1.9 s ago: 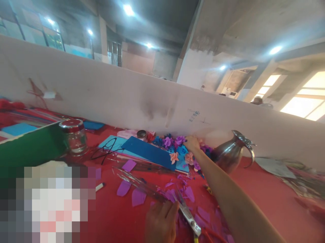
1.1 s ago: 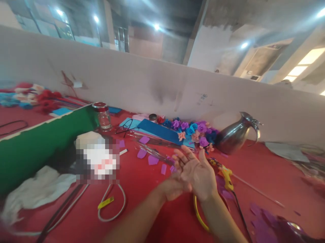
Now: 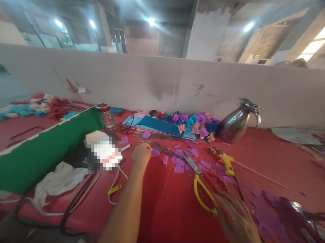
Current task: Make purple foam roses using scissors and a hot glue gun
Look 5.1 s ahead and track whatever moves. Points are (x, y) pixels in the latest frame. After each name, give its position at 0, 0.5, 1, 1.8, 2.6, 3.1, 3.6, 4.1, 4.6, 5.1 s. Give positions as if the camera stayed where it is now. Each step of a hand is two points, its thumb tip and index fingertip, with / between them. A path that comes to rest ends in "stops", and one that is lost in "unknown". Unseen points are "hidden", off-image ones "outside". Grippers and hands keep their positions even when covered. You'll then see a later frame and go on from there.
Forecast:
left hand: (151, 149)/(151, 150) (152, 150)/(151, 152) (172, 147)/(171, 148) (148, 149)/(148, 150) (149, 148)/(147, 146) (163, 158)/(165, 157) (165, 161)/(166, 157) (166, 160)/(168, 158) (180, 160)/(180, 158) (164, 148)/(168, 148)
right hand: (217, 205)/(214, 197) (211, 201)/(207, 195) (195, 177)/(193, 172) (174, 158)/(171, 157) (171, 153)/(169, 153) (176, 152)/(172, 152) (187, 158)/(182, 155) (179, 156)/(175, 149) (180, 155)/(178, 157) (183, 162)/(177, 162)

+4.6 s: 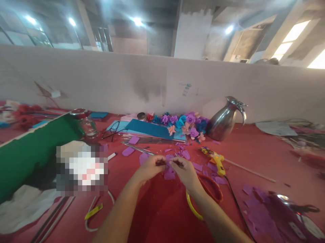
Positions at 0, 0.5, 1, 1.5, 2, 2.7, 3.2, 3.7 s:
scissors with yellow and red handles: (197, 182) (197, 182) (197, 182) (197, 182) (197, 182) (198, 183) (199, 189) (199, 197)
thin wire stem: hidden hidden hidden hidden hidden (168, 126) (158, 144) (147, 163)
left hand: (170, 168)/(169, 165) (153, 154)/(158, 153) (158, 146)/(162, 148) (163, 141)/(167, 143) (164, 145)/(167, 147) (165, 131)/(168, 131) (128, 165)/(122, 167) (145, 162)/(140, 164)
right hand: (170, 162)/(168, 164) (173, 169)/(166, 170) (174, 170)/(168, 169) (175, 165)/(174, 153) (207, 198)/(203, 184) (209, 197)/(201, 175) unknown

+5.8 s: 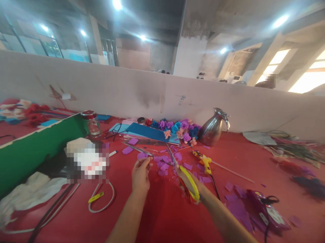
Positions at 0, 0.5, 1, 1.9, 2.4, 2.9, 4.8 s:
scissors with yellow and red handles: hidden (190, 170) (187, 168) (182, 166) (180, 164) (189, 173) (157, 186)
thin wire stem: (153, 158) (150, 157) (150, 156) (151, 158) (152, 157) hidden (146, 149)
left hand: (151, 159)/(147, 160) (146, 159)/(143, 160) (147, 159)/(143, 160) (148, 160)/(145, 160) (148, 160)/(145, 161) (146, 140)/(144, 142) (143, 147)/(145, 145)

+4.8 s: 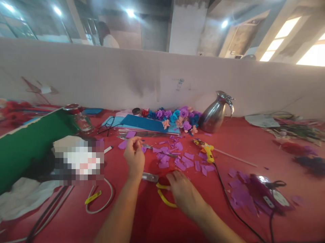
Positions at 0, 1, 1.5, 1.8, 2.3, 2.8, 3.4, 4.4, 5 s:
scissors with yellow and red handles: (158, 182) (148, 175) stops
yellow hot glue gun: (208, 150) (208, 150) (208, 150) (208, 150) (208, 150) (211, 145) (202, 160) (192, 161) (191, 159)
purple foam petal: hidden (172, 151) (170, 149) (170, 149) (168, 154) (169, 158) (170, 162) stops
thin wire stem: (142, 143) (162, 147) (170, 152) (170, 152) (173, 152) (172, 154) (172, 156) (172, 159) (172, 159)
left hand: (138, 142)/(141, 139) (162, 149)/(162, 148) (171, 152)/(170, 150) (170, 151)/(168, 148) (170, 153)/(168, 153) (168, 155)/(166, 154) (168, 160)/(168, 161) stops
right hand: (174, 187)/(165, 181) (173, 150)/(172, 151) (172, 152)/(174, 153) (171, 153)/(172, 154) (185, 154)/(184, 155) (207, 151)/(210, 154) (199, 168)/(199, 165) (193, 169)/(192, 163) (193, 168)/(192, 161)

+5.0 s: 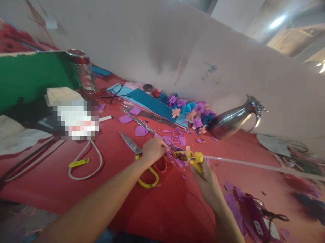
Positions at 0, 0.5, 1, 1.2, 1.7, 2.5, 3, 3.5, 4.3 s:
yellow hot glue gun: (194, 159) (204, 156) (213, 154) stops
purple foam petal: (169, 151) (168, 150) (169, 143) (168, 138) (176, 136) stops
thin wire stem: (171, 151) (173, 147) (171, 138) stops
left hand: (167, 150)/(168, 151) (167, 147)/(168, 148) (171, 142)/(170, 137) (171, 142)/(170, 136) (173, 140)/(172, 134) (173, 139)/(169, 138) (173, 142)/(171, 140) (171, 138)/(169, 137) (172, 139)/(169, 138)

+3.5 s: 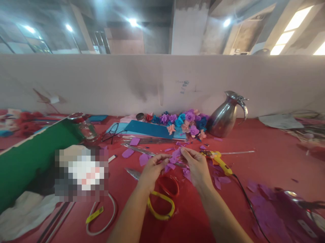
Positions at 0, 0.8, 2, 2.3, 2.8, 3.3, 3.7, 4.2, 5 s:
purple foam petal: (176, 155) (174, 156) (174, 156) (176, 155) (172, 157) (172, 157) (172, 159) stops
left hand: (171, 159)/(171, 157) (172, 160)/(171, 159) (170, 159)/(170, 155) (168, 159)/(169, 154) (169, 161)/(170, 155) (169, 160)/(169, 158) (169, 160)/(169, 158) (170, 159)/(169, 162) (173, 161)/(172, 164)
right hand: (181, 150)/(179, 151) (178, 151)/(176, 152) (180, 151)/(177, 151) (183, 151)/(180, 150) (179, 154)/(175, 152) (176, 154)/(174, 155) (176, 154)/(175, 154) (175, 155)/(174, 156) (175, 155)/(175, 157)

